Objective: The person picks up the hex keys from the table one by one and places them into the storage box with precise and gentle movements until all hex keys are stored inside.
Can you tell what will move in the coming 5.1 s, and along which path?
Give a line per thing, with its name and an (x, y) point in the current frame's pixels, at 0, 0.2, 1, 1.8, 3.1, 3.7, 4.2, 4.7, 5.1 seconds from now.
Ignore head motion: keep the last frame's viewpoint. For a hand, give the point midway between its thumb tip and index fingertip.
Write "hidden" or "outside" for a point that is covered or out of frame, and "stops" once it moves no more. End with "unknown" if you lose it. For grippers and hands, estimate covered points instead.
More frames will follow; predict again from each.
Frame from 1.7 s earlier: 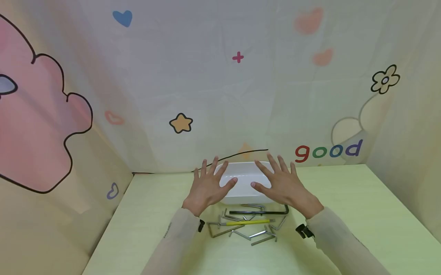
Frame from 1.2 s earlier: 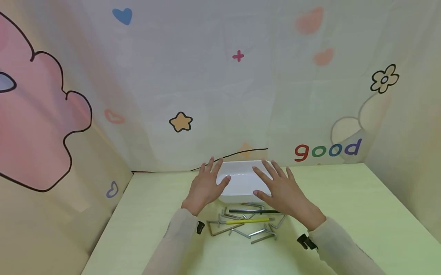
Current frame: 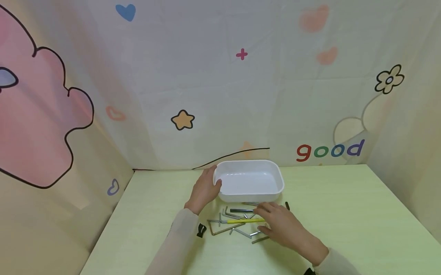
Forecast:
right hand: (255, 215) (256, 220) (260, 231) (258, 229) (261, 234) (260, 236) (262, 238) (264, 233) (264, 224)

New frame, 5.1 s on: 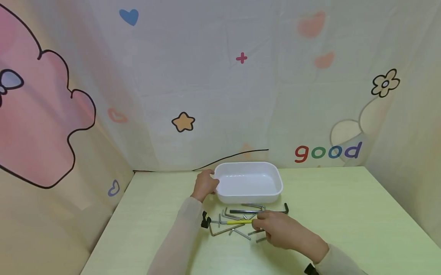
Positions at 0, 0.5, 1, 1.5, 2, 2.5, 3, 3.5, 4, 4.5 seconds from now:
thin brownish metal hex key: (259, 231) (260, 220) (260, 206) (259, 194) (256, 186) (253, 178) (253, 175) (252, 173) stops
right hand: (263, 224) (263, 214) (262, 203) (257, 192) (255, 184) (253, 177) (254, 173) (253, 172) stops

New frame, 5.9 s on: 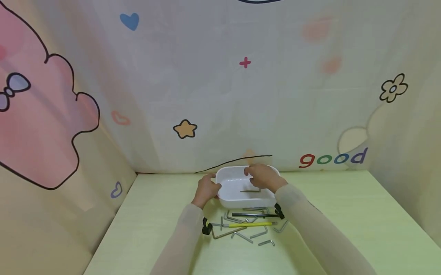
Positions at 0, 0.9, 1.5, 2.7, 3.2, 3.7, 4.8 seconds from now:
right hand: (248, 176) (243, 178) (245, 189) (248, 214) (253, 225) (258, 232) (262, 234)

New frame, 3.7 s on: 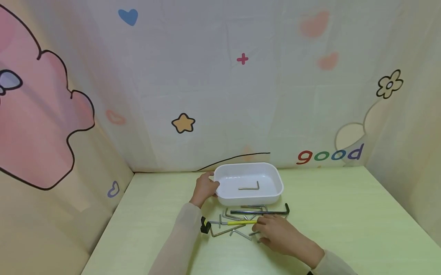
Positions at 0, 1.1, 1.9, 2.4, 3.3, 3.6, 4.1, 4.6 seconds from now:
short silver hex key: hidden hidden hidden (257, 222) (255, 207) (255, 200) (253, 189) (252, 179)
right hand: (257, 229) (260, 231) (263, 221) (260, 216) (260, 201) (259, 196) (257, 186) (255, 176)

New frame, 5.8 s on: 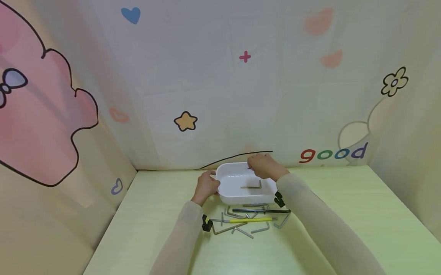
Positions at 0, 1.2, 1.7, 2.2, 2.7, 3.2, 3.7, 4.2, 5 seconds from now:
short silver hex key: (251, 169) (250, 178) stops
right hand: (251, 167) (249, 167) (248, 169) (249, 178) (250, 189) (250, 200) (248, 210) (246, 216) (247, 216)

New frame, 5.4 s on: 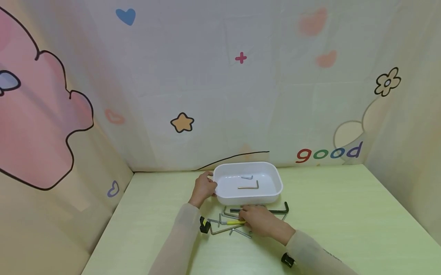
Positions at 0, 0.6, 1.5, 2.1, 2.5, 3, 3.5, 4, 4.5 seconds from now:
long hex key with yellow sleeve: (245, 222) (246, 223) (249, 215) (250, 203) (250, 190) (250, 181) (250, 173) (248, 170) (246, 171)
right hand: (244, 216) (244, 216) (250, 207) (252, 198) (251, 187) (251, 179) (250, 172) (248, 169) (246, 168)

